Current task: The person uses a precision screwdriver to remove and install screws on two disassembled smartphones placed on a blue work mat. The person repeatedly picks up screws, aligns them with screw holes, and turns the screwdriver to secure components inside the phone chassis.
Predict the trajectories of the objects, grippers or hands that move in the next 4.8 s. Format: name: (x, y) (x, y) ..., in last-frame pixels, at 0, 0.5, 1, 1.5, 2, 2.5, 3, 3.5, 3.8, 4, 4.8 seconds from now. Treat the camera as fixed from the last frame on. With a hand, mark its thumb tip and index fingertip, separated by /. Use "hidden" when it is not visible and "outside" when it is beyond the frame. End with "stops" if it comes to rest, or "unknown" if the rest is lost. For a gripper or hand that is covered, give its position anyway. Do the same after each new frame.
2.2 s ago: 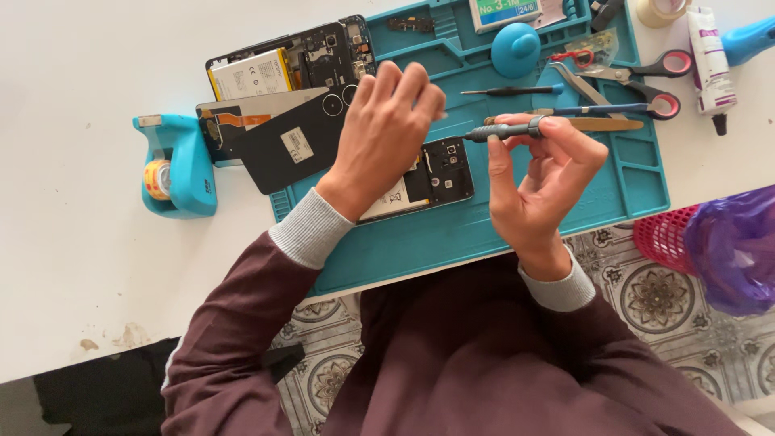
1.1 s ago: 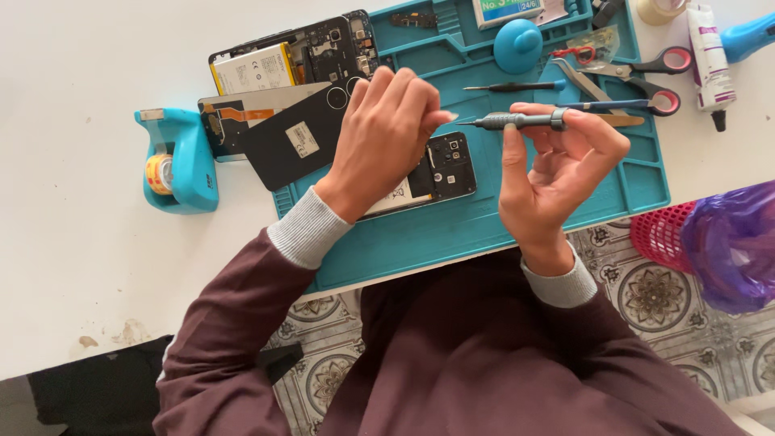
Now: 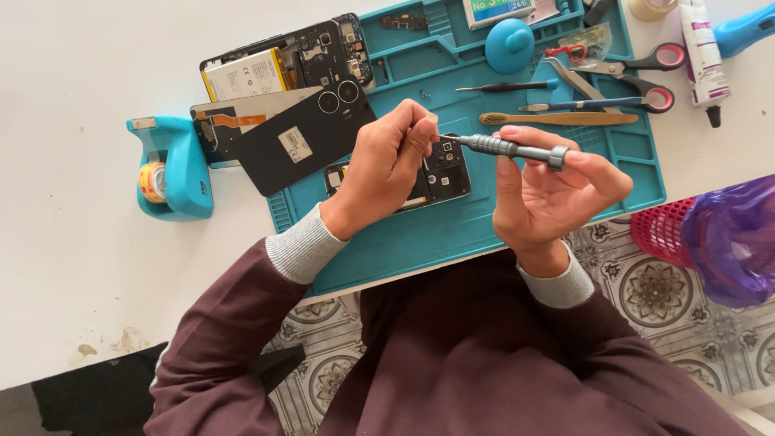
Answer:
grey precision screwdriver: (509, 149) (503, 150) (500, 142) (477, 142) (470, 149) (475, 157) (478, 152) (476, 151) (476, 151) (473, 154) (454, 161)
left hand: (432, 121)/(429, 138) (435, 123)/(430, 139) (425, 126)/(432, 104) (449, 171)/(466, 116) (446, 165)/(455, 98) (414, 116)/(406, 110) (432, 103)/(420, 105) (439, 89)/(421, 95) (438, 80)/(422, 85) (433, 100)/(414, 108) (430, 146)/(422, 149)
right hand: (500, 154)/(572, 152) (493, 155)/(558, 155) (490, 150)/(539, 125) (472, 153)/(503, 121) (457, 159)/(488, 138) (468, 162)/(493, 144) (471, 157)/(496, 141) (464, 158)/(495, 139) (459, 160)/(495, 139) (457, 168)/(491, 146) (444, 172)/(469, 148)

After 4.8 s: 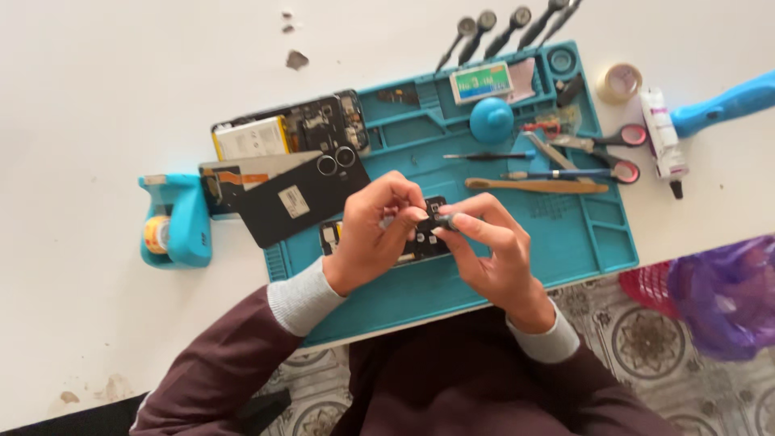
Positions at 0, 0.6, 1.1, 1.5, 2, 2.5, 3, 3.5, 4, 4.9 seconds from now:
grey precision screwdriver: (446, 222) (435, 207) (478, 204) (469, 208) (465, 204) (478, 204) (484, 224) (476, 223) (468, 228) (477, 229)
left hand: (424, 206)/(417, 207) (412, 168)/(412, 193) (414, 164)/(415, 189) (414, 165)/(415, 193) (414, 164)/(415, 192) (417, 175)/(440, 165) (410, 170)/(442, 175) (409, 170)/(443, 177) (411, 170)/(445, 182) (266, 137)/(307, 150)
right hand: (436, 230)/(459, 212) (430, 217)/(447, 199) (465, 204)/(530, 217) (454, 210)/(509, 217) (450, 207)/(506, 212) (464, 209)/(522, 207) (470, 231)/(508, 213) (461, 230)/(494, 213) (462, 241)/(482, 214) (473, 251)/(501, 227)

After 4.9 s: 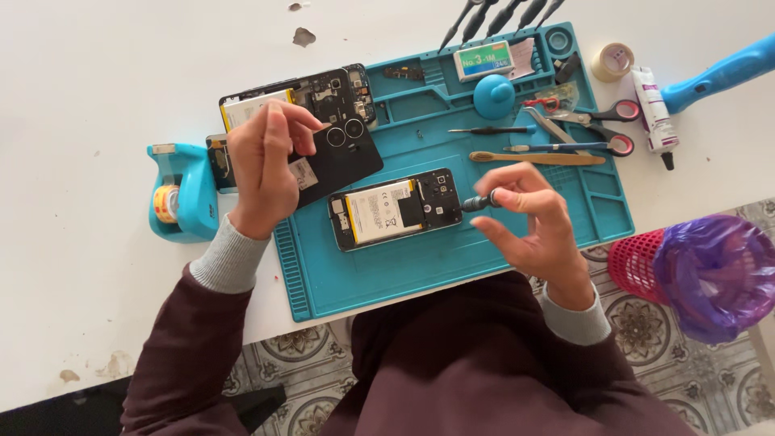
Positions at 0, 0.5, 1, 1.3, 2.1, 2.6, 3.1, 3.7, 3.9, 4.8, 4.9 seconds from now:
grey precision screwdriver: (480, 202) (481, 201) (472, 198) (475, 201) (476, 196) (496, 185) (474, 190) (466, 205) (456, 184) (448, 180) (448, 179)
open smartphone with exposed battery: (395, 210) (395, 210) (395, 210) (395, 210) (403, 207) (410, 213) (400, 213) (404, 209) (396, 192) stops
black phone back cover: (329, 162) (315, 170) (319, 164) (322, 155) (297, 148) stops
silver display panel with orange flex cable: (220, 160) (220, 160) (220, 160) (210, 153) (298, 190) stops
left hand: (275, 109)/(313, 126) (339, 140)/(318, 131) (337, 149)/(318, 116) (348, 182)/(321, 119) (401, 250)/(405, 175) (423, 237)/(383, 181) (435, 208)/(339, 176) (445, 263)/(386, 205) (440, 250)/(382, 198) stops
right hand: (476, 226)/(504, 199) (465, 214)/(504, 190) (461, 215)/(484, 189) (462, 214)/(489, 193) (468, 206)/(495, 185) (487, 191)/(528, 174) (467, 198)/(507, 184) (462, 210)/(463, 189) (451, 190)/(456, 173) (443, 184)/(448, 168) (443, 185)/(448, 168)

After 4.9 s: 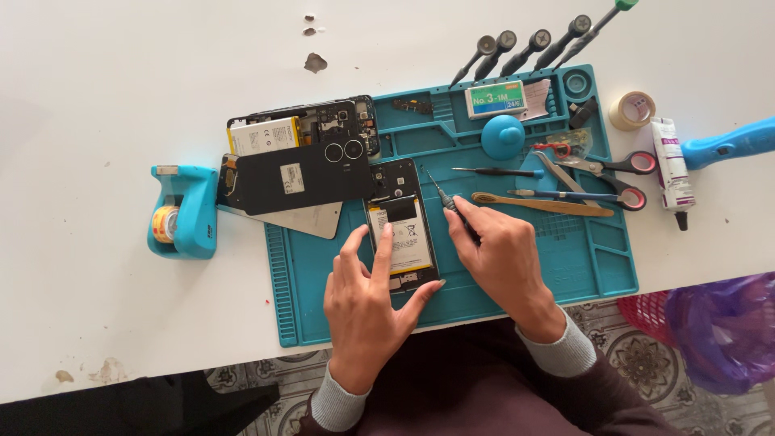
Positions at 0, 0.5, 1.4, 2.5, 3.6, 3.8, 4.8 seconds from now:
grey precision screwdriver: (454, 210) (478, 228) (446, 248) (442, 249) (441, 248) (448, 238) (467, 277)
left hand: (439, 281)/(385, 224) (412, 266)/(381, 239) (402, 235)/(393, 227) (407, 233)/(395, 232) (410, 237)/(398, 236) (427, 252)/(400, 232) (375, 295)/(368, 245)
right hand: (449, 215)/(456, 198) (472, 234)/(480, 215) (437, 251)/(436, 229) (432, 253)/(434, 220) (429, 251)/(432, 218) (437, 244)/(456, 196) (457, 286)/(486, 266)

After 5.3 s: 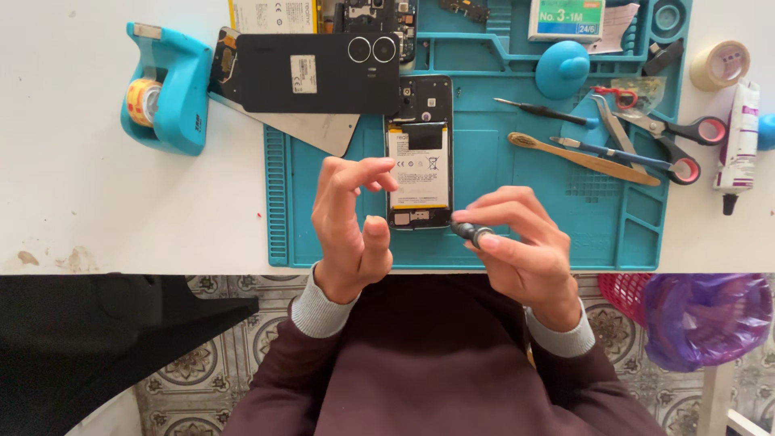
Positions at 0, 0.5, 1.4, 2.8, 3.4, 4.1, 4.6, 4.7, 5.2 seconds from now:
grey precision screwdriver: (472, 233) (458, 235) (455, 241) (564, 175) (562, 174) (556, 183) (563, 170) (566, 166) (562, 186)
open smartphone with exposed battery: (419, 153) (419, 153) (417, 162) (431, 181) (436, 196) (446, 196) stops
left hand: (381, 212)/(387, 164) (427, 160)/(420, 123) (430, 115)/(417, 77) (390, 237)/(450, 167) (456, 174)/(430, 114) (455, 90)/(439, 90) (457, 84)/(441, 84) (464, 84)/(449, 85) (454, 83)/(459, 109)
right hand: (462, 233)/(476, 229) (451, 253)/(470, 247) (427, 255)/(449, 254) (562, 178)/(616, 164) (557, 180)/(609, 166) (550, 188)/(604, 175) (558, 169)/(614, 159) (563, 169)/(620, 158) (561, 188)/(629, 208)

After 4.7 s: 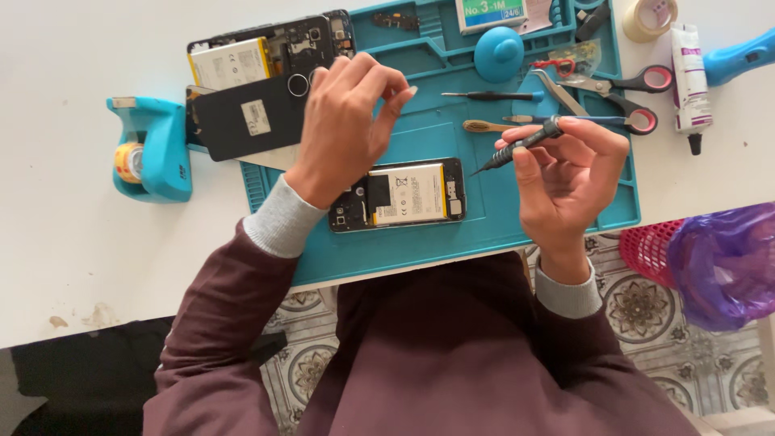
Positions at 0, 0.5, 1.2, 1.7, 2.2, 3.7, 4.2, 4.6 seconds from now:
grey precision screwdriver: (521, 145) (511, 164) (519, 145) (510, 176) (507, 171) (519, 202) (506, 201) (514, 187)
left hand: (411, 91)/(398, 95) (400, 92)/(411, 114) (414, 106)/(404, 107) (423, 110)/(427, 142) (431, 116)/(431, 150) (455, 238)/(465, 196) (447, 236)/(461, 176) (459, 224)/(461, 157)
right hand: (519, 148)/(566, 127) (511, 166)/(574, 171) (514, 151)/(576, 150) (507, 178)/(570, 189) (507, 172)/(565, 184) (499, 211)/(563, 185) (494, 209)/(545, 191) (499, 196)/(553, 181)

